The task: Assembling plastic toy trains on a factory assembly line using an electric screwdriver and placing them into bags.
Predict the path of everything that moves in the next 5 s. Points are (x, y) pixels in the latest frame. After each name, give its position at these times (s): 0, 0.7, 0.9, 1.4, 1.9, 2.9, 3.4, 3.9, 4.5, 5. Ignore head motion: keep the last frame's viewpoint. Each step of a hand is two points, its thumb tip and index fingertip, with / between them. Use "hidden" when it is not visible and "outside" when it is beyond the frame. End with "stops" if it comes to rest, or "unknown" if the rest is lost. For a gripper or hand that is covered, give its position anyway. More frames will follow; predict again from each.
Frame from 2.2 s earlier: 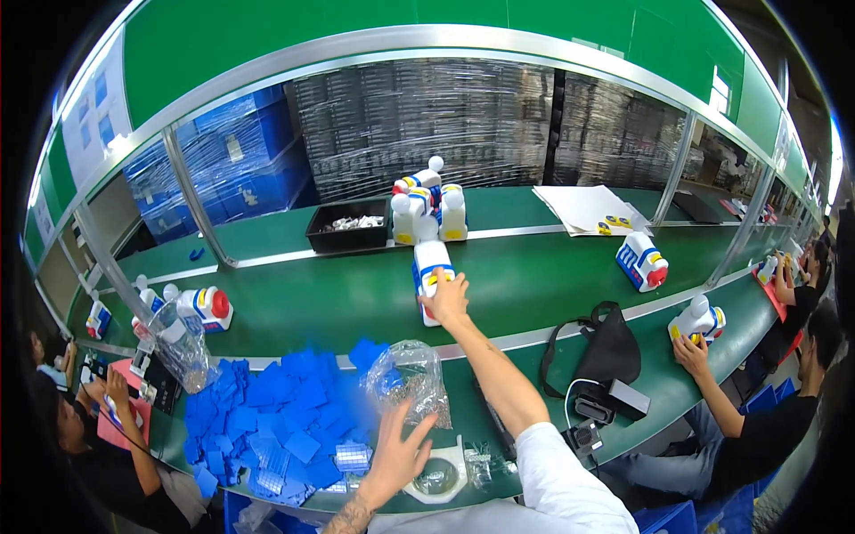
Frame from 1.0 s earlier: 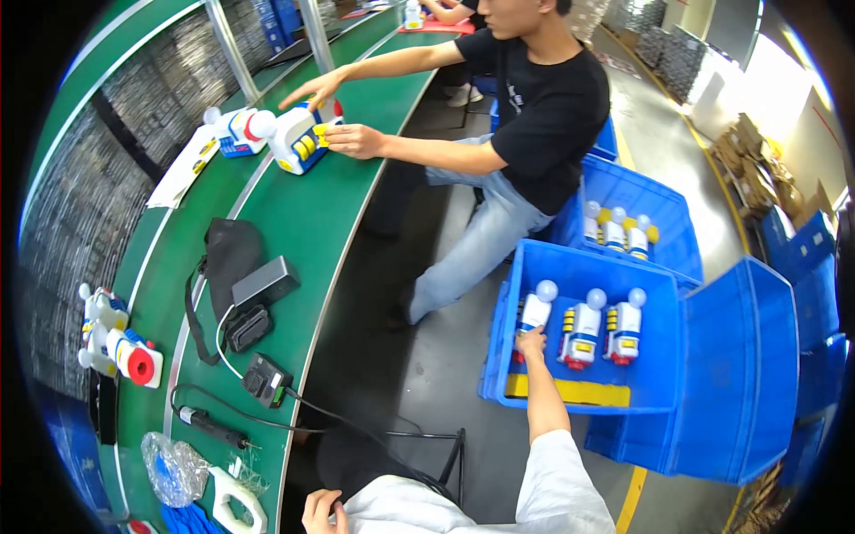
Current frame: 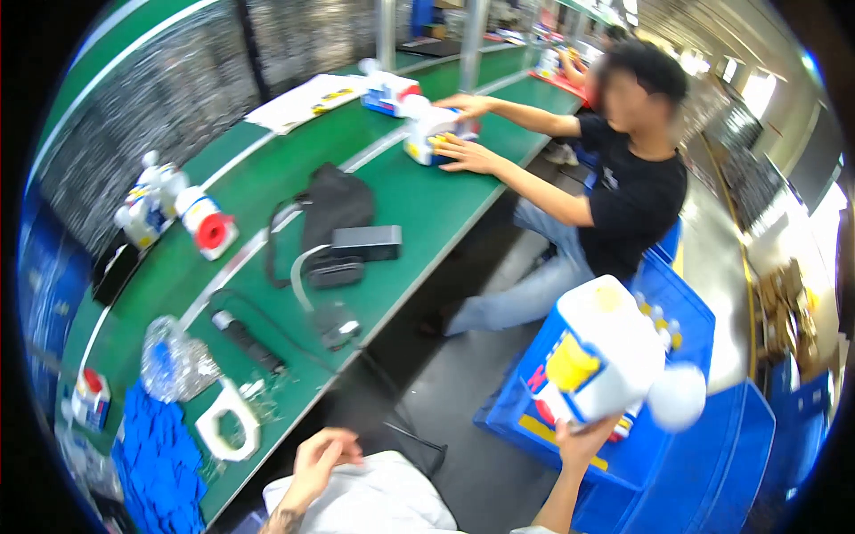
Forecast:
white and blue toy train: (597, 354) (155, 427) (198, 437) (202, 438) (207, 436) (211, 433) (208, 434) (226, 435) stops
black electric screwdriver: (248, 342) (248, 342) (248, 342) (248, 342) (248, 342) (248, 342) (248, 342) (248, 342) (268, 332) (261, 289)
blue plastic battery cover: hidden hidden hidden hidden hidden (201, 424) (213, 427) (228, 424) stops
left hand: (341, 441)/(351, 437) (171, 459)/(171, 409) (232, 473)/(195, 424) (225, 466)/(203, 432) (197, 475)/(174, 469) (183, 427)/(174, 408) (196, 427)/(191, 405) (193, 408)/(180, 383) (203, 374)/(204, 376) (177, 375)/(171, 378)
right hand: (559, 421)/(609, 398) (232, 375)/(215, 333) (231, 388)/(232, 363) (211, 375)/(215, 368) (211, 378)/(210, 372) (206, 377)/(203, 374) (205, 380)/(204, 377) (214, 404)/(205, 380) (274, 357)/(278, 326) (244, 268)/(249, 252)

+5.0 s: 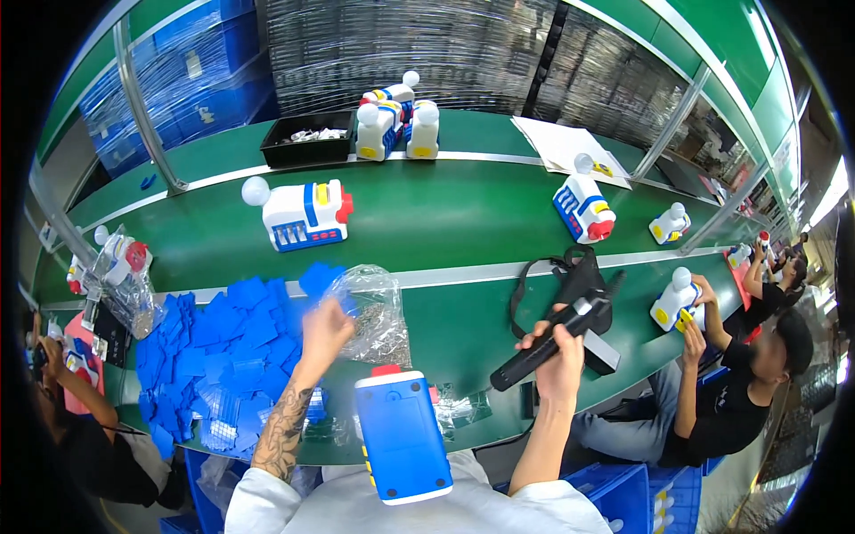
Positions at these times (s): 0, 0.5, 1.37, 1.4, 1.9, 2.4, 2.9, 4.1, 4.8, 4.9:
white and blue toy train: (402, 435) (402, 435) (401, 437) (400, 438) (398, 434) (394, 435) (365, 437) (551, 235) (632, 287) (632, 287)
white and blue toy train: (306, 215) (306, 215) (306, 215) (306, 215) (306, 215) (306, 215) (306, 215) (306, 215) (522, 238) (535, 247)
black electric screwdriver: (545, 347) (531, 404) (440, 374) (439, 372) (427, 358) (426, 356) (501, 341) (542, 379) stops
blue plastic battery cover: (399, 418) (399, 418) (406, 423) (406, 423) (408, 419) (407, 419) (347, 427) hidden hidden hidden
left hand: (351, 320)/(342, 318) (386, 388)/(365, 364) (404, 414)/(393, 374) (404, 414)/(393, 374) (407, 409)/(393, 369) (406, 410)/(391, 368) (353, 427)/(328, 377) (459, 393)/(491, 369) (432, 417)/(432, 394) (433, 417)/(434, 397)
right hand: (557, 329)/(558, 309) (606, 438)/(586, 352) (411, 402)/(441, 325) (404, 399)/(437, 324) (387, 384)/(420, 324) (382, 384)/(412, 327) (487, 332)/(514, 312) (541, 246)/(564, 219) (500, 240)/(493, 201) (512, 248)/(504, 210)

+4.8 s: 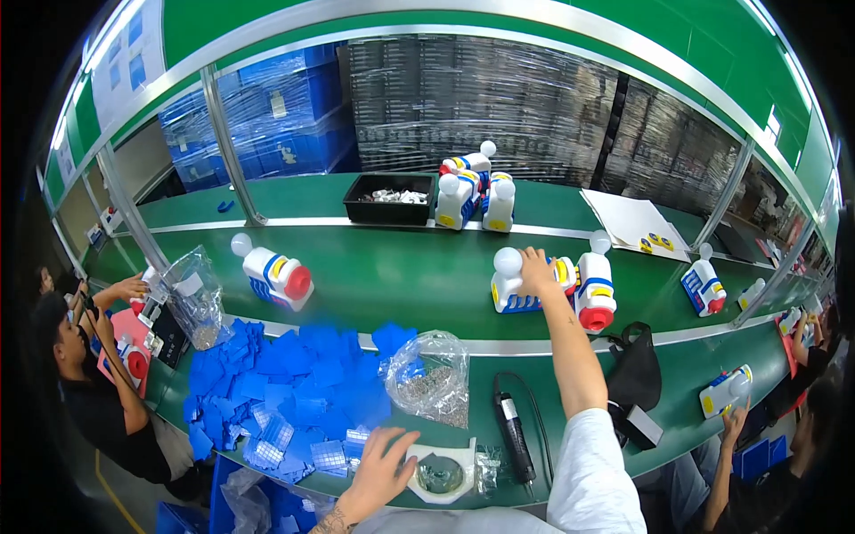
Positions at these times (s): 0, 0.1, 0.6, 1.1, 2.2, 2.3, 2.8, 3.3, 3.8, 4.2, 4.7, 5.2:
white and blue toy train: (530, 284) (539, 291) (442, 453) (454, 474) (480, 491) (478, 491) (474, 490) (464, 492) (460, 491) stops
blue plastic battery cover: hidden hidden hidden hidden hidden hidden (337, 415) (471, 464) (462, 479) (459, 476) stops
left hand: (415, 461)/(419, 437) (418, 462)/(420, 441) (424, 424)/(433, 415) (441, 454)/(427, 418) (359, 428)/(353, 410) (358, 429)/(353, 413) (353, 415)/(348, 413) (471, 499)/(464, 501) (440, 473)/(440, 449) (433, 472)/(434, 449) (427, 461)/(424, 435) (430, 392)/(431, 390)
right hand: (525, 295)/(520, 256) (535, 304)/(529, 265) (479, 490)/(486, 495) (502, 472)/(492, 442) (512, 448)/(498, 431) (513, 445)/(498, 431) (514, 439)/(496, 429) (493, 463)/(485, 445) (475, 475)/(459, 453) (464, 471)/(450, 449) (466, 483)/(455, 465) (503, 441)/(529, 418)

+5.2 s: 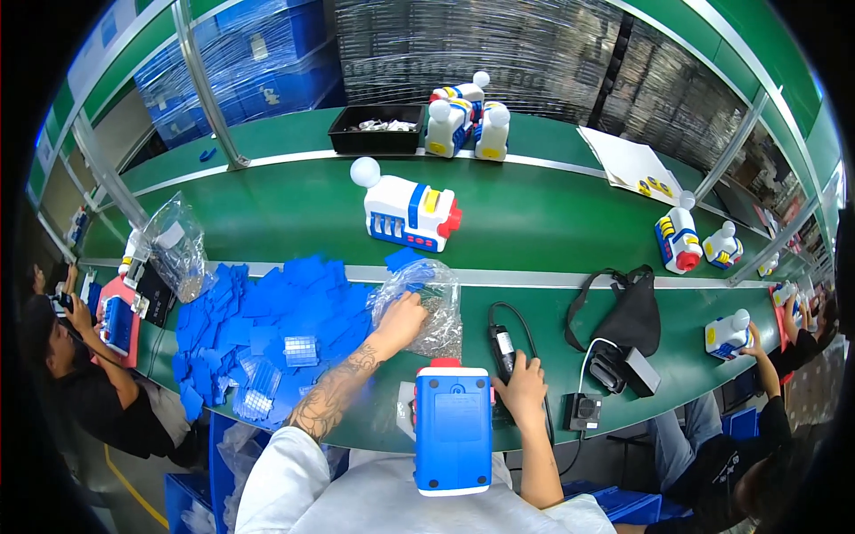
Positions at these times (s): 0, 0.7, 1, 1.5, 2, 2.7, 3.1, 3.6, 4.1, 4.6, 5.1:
white and blue toy train: (453, 429) (453, 429) (453, 429) (453, 429) (431, 429) (424, 430) (420, 429) (397, 426) (372, 421) stops
black electric screwdriver: (505, 358) (623, 375) (572, 411) (546, 420) (526, 412) (471, 348) (453, 343) (444, 342) (606, 351) (487, 339) (578, 374)
blue plastic battery cover: (454, 413) (454, 413) (454, 413) (454, 413) (434, 413) (430, 414) (428, 414) (401, 412) (374, 409) (371, 411) (352, 415)
left hand: (419, 321)/(419, 320) (413, 310)/(404, 311) (409, 367)/(387, 339) (404, 398)/(378, 363) (422, 410)/(403, 374) (424, 407)/(416, 358) (419, 404)/(409, 356) unknown
right hand: (494, 374)/(521, 350) (656, 365)/(658, 331) (631, 433)/(649, 359) (596, 456)/(618, 366) (516, 440)/(573, 357) (422, 350)/(467, 313) (402, 346)/(439, 319) (392, 348)/(427, 320) (573, 329)/(609, 306) (475, 345)/(498, 337) (462, 370)/(469, 358)

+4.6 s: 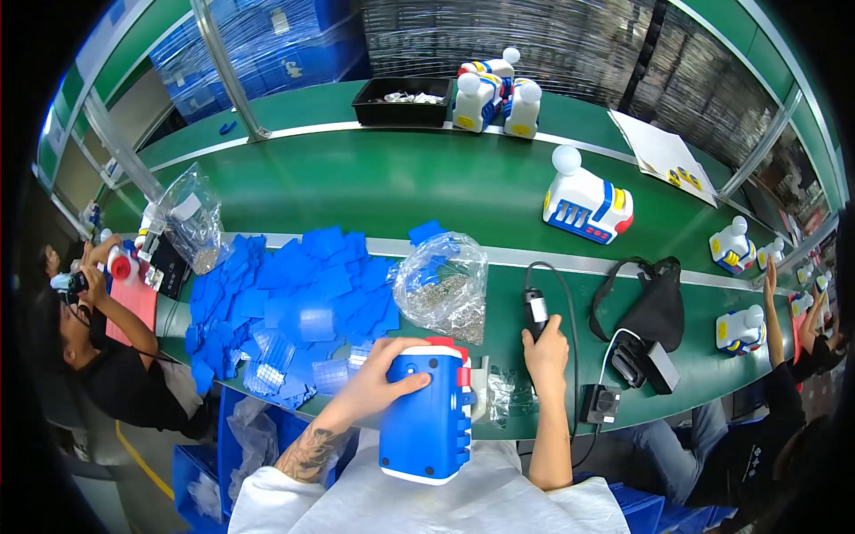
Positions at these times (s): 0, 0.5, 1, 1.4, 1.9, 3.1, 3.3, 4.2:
white and blue toy train: (426, 411) (433, 412) (653, 385) (644, 301) (615, 218) (707, 254) stops
white and blue toy train: (588, 206) (588, 206) (588, 206) (588, 206) (588, 206) (704, 341) (580, 401) (581, 423)
black electric screwdriver: (538, 327) (618, 365) stops
blue plastic battery cover: (415, 396) (399, 402) hidden hidden hidden hidden hidden hidden
left hand: (428, 385)/(421, 344) (426, 423)/(387, 341) (599, 444)/(645, 463) (598, 353)/(633, 358) (531, 354)/(546, 329) (539, 346)/(556, 344) (509, 355)/(523, 355) (482, 367)/(466, 341)
right hand: (526, 332)/(549, 325) (524, 360)/(528, 347) (714, 343)/(652, 311) (669, 313)/(656, 268) (601, 226)/(622, 203) (672, 363)/(687, 362) (606, 425)/(617, 422) (590, 391)/(591, 357)

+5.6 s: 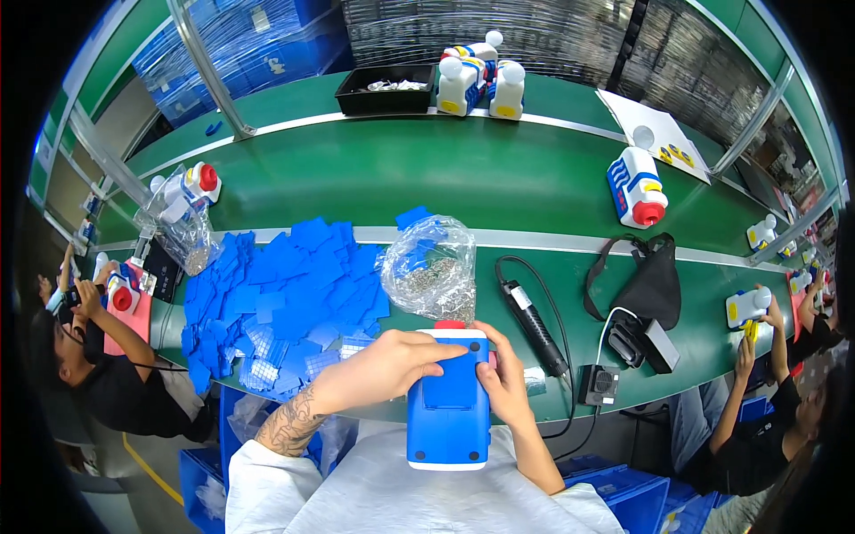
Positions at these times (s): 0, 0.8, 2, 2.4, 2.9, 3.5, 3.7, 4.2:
black electric screwdriver: (534, 327) (534, 327) (643, 345) (596, 385) (592, 393) (542, 370) (528, 362) (491, 316)
left hand: (441, 376)/(468, 352) (444, 377)/(448, 325) (427, 285)/(423, 281) (443, 345)/(437, 323) (444, 353)/(440, 326) (454, 375)/(463, 351) (453, 374)/(460, 346) (450, 372)/(446, 326)
right hand: (476, 364)/(478, 328) (471, 366)/(477, 333) (692, 344)/(679, 301) (660, 430)/(651, 335) (655, 442)/(649, 344) (510, 390)/(546, 305) (491, 379)/(527, 298) (437, 330)/(479, 280)

